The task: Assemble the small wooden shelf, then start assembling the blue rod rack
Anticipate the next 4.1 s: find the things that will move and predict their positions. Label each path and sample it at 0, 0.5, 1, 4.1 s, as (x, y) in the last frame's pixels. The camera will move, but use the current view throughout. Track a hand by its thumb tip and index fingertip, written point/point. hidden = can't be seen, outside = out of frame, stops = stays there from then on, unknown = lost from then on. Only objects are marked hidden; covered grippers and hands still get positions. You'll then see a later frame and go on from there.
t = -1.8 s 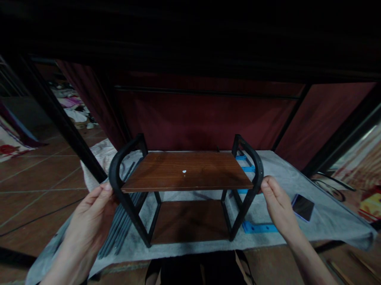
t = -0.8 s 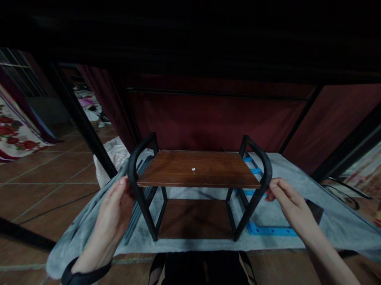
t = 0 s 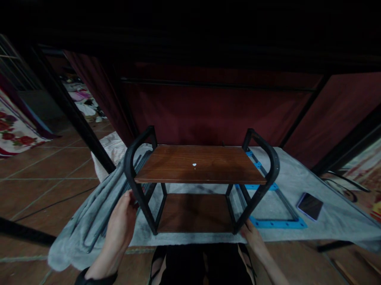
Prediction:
left hand: (132, 192)/(138, 189) (155, 220)/(158, 218) (161, 225)/(160, 222) (155, 227)/(151, 231)
right hand: (241, 221)/(238, 222) (237, 223)/(234, 218) (232, 225)/(229, 218) unknown

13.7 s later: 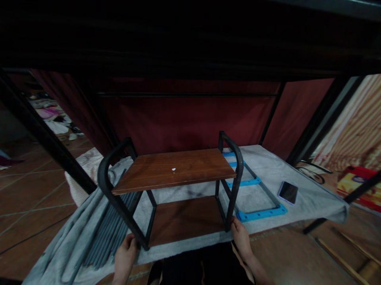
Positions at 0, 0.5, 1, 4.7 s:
small two-tier wooden shelf with black metal frame: (179, 186) (179, 186) (180, 185) (189, 187)
left hand: (135, 238)/(138, 237) (135, 239)/(136, 237) (135, 236)/(136, 240) (104, 219)/(109, 215)

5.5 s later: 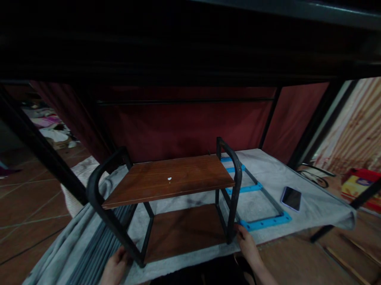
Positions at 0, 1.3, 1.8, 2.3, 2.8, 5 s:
small two-tier wooden shelf with black metal frame: (175, 196) (185, 194) (185, 194) (187, 193) (185, 194) (175, 196)
left hand: (132, 252)/(132, 251) (105, 220)/(111, 221) (125, 244)/(127, 243) (138, 255)/(139, 255) unknown
right hand: (236, 234)/(231, 227) (247, 204)/(245, 204) (240, 218)/(241, 215) (235, 232)/(235, 228) (233, 228)/(232, 228) (237, 239)/(231, 226)

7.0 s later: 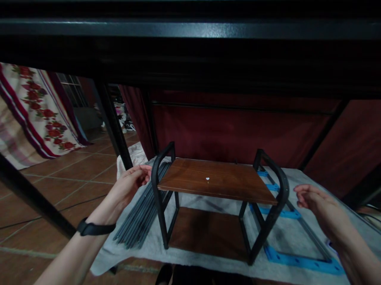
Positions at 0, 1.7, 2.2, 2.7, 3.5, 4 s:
right hand: (298, 193)/(295, 191) (283, 172)/(281, 171) (277, 170)/(276, 169) (272, 165)/(269, 166) (274, 176)/(272, 174) (277, 172)/(274, 173)

